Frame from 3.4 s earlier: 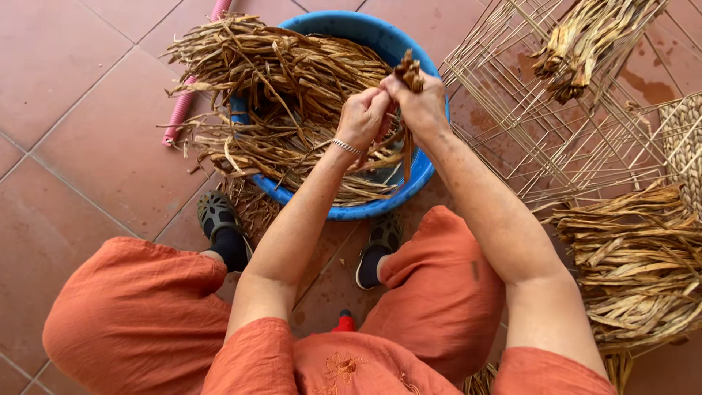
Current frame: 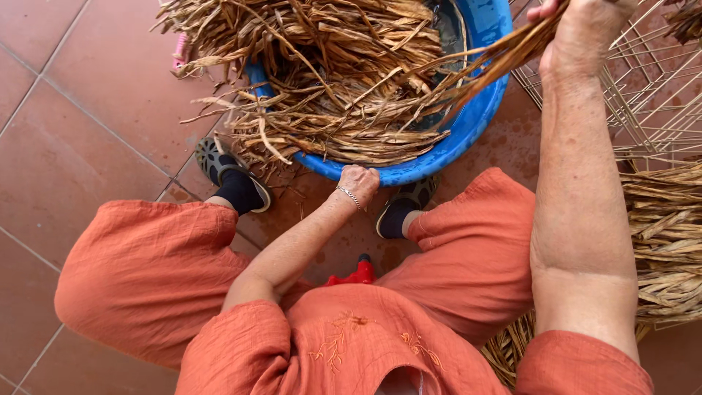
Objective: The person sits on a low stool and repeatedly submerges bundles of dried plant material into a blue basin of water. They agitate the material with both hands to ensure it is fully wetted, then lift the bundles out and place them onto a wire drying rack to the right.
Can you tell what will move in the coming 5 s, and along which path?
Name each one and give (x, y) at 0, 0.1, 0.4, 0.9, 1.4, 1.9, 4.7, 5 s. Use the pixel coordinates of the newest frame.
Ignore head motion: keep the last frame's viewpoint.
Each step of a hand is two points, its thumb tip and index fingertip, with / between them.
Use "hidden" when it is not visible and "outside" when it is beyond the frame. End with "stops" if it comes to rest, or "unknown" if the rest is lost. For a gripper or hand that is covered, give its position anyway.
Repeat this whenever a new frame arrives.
small bunch of dried plant stalks: hidden (523, 53) (545, 79) (487, 82) (470, 58) (508, 34) (520, 57) (528, 53)
left hand: (377, 192)/(369, 179) (379, 197)/(369, 183) (381, 95)/(380, 96) (403, 70)/(404, 72) (450, 48)/(458, 43) (436, 81)/(438, 87) unknown

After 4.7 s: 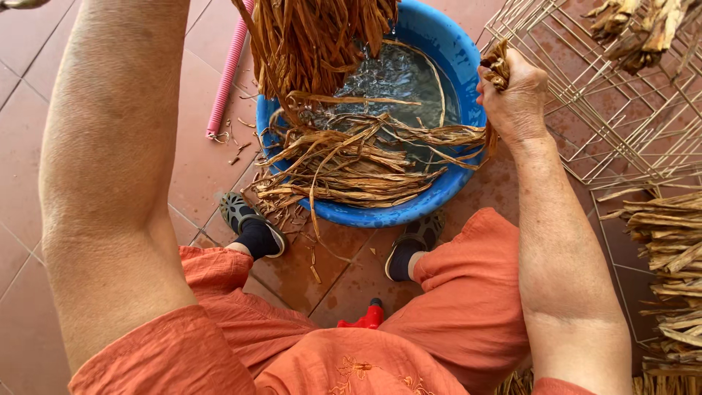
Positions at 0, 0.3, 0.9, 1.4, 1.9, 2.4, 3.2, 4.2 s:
small bunch of dried plant stalks: (495, 104) (502, 100) (516, 117) (518, 122) (522, 127) (508, 123) (547, 41) (437, 100)
large bundle of dried plant stalks: hidden hidden hidden (243, 60) (239, 61) (234, 61) (218, 65) (218, 65)
right hand: (480, 66)/(483, 68) (487, 67)/(490, 66) (513, 78)/(514, 83) (515, 86)/(518, 91) (519, 97)/(522, 102) (501, 92)/(504, 97) (620, 43)/(619, 37) (422, 71)/(417, 68)

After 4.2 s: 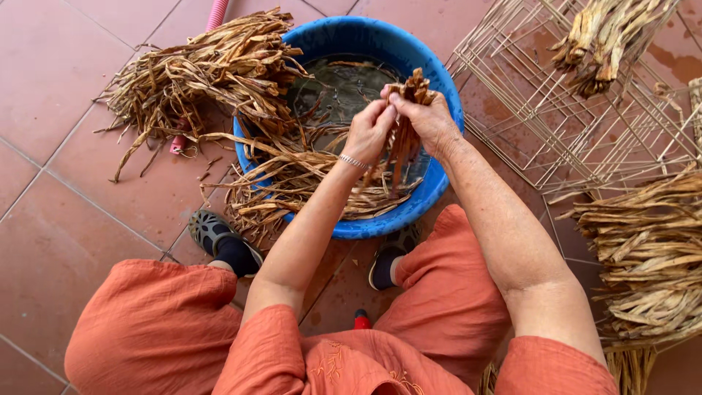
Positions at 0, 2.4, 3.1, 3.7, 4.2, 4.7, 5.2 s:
small bunch of dried plant stalks: (408, 118) hidden (448, 131) (425, 107) (442, 92) (464, 95) (482, 93)
left hand: (392, 110)/(395, 107) (321, 170)/(327, 158) (342, 149)/(346, 151) (406, 95)/(413, 98) (414, 110)/(415, 119) (394, 151)/(394, 163) (366, 180)/(367, 187)

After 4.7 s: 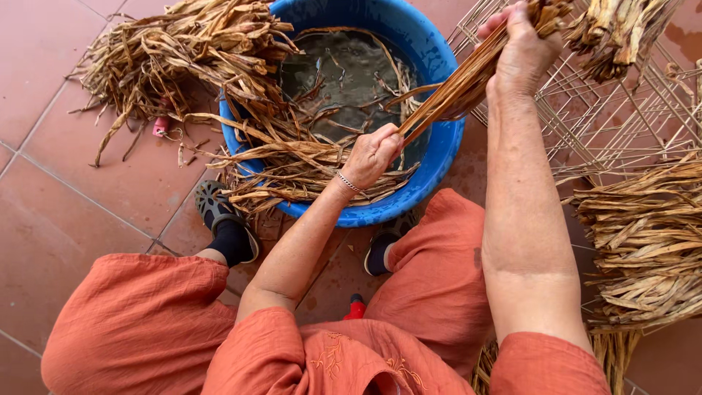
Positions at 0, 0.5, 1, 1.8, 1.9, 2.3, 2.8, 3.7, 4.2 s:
small bunch of dried plant stalks: (469, 77) (489, 74) (517, 81) (467, 110) (452, 116) (431, 100) (470, 70) (516, 39) (512, 59)
left hand: (394, 136)/(394, 149) (363, 167)/(365, 174) (339, 176)/(340, 178) (356, 120)/(356, 118) (370, 106)/(369, 104) (419, 69)/(429, 56) (406, 96)/(408, 104) (356, 136)/(358, 140) (314, 95)/(316, 95)
right hand: (522, 2)/(510, 11) outside (601, 23)/(582, 27) (458, 68)/(455, 69) (439, 79)/(435, 80) (430, 59)/(426, 56) outside/(502, 15) unknown

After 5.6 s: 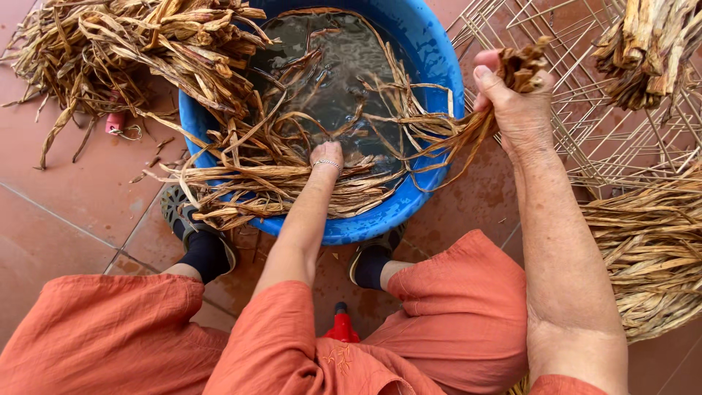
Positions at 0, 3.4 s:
small bunch of dried plant stalks: (485, 115) (529, 87)
left hand: (339, 147)/(341, 145) (321, 178)/(327, 169)
right hand: (479, 67)/(484, 58) (599, 53)/(615, 51)

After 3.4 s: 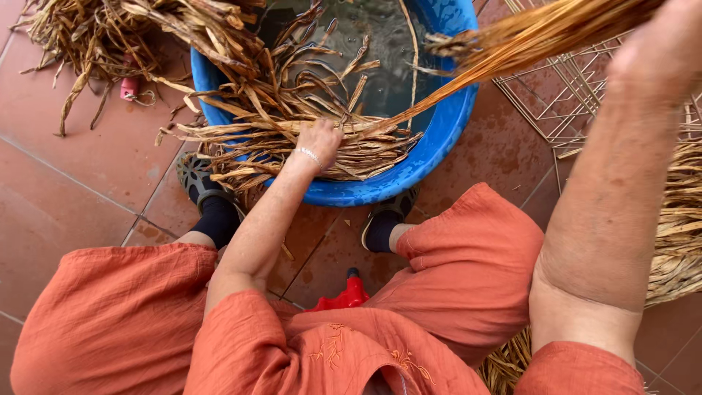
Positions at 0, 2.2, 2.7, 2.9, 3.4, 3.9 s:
small bunch of dried plant stalks: (548, 31) (477, 55) (517, 46) (518, 46) (572, 78) (534, 63)
left hand: (332, 142)/(338, 133) (381, 109)/(383, 121) (349, 145)/(352, 148) (335, 150)/(338, 145) (400, 115)/(404, 113) (384, 82)/(382, 83)

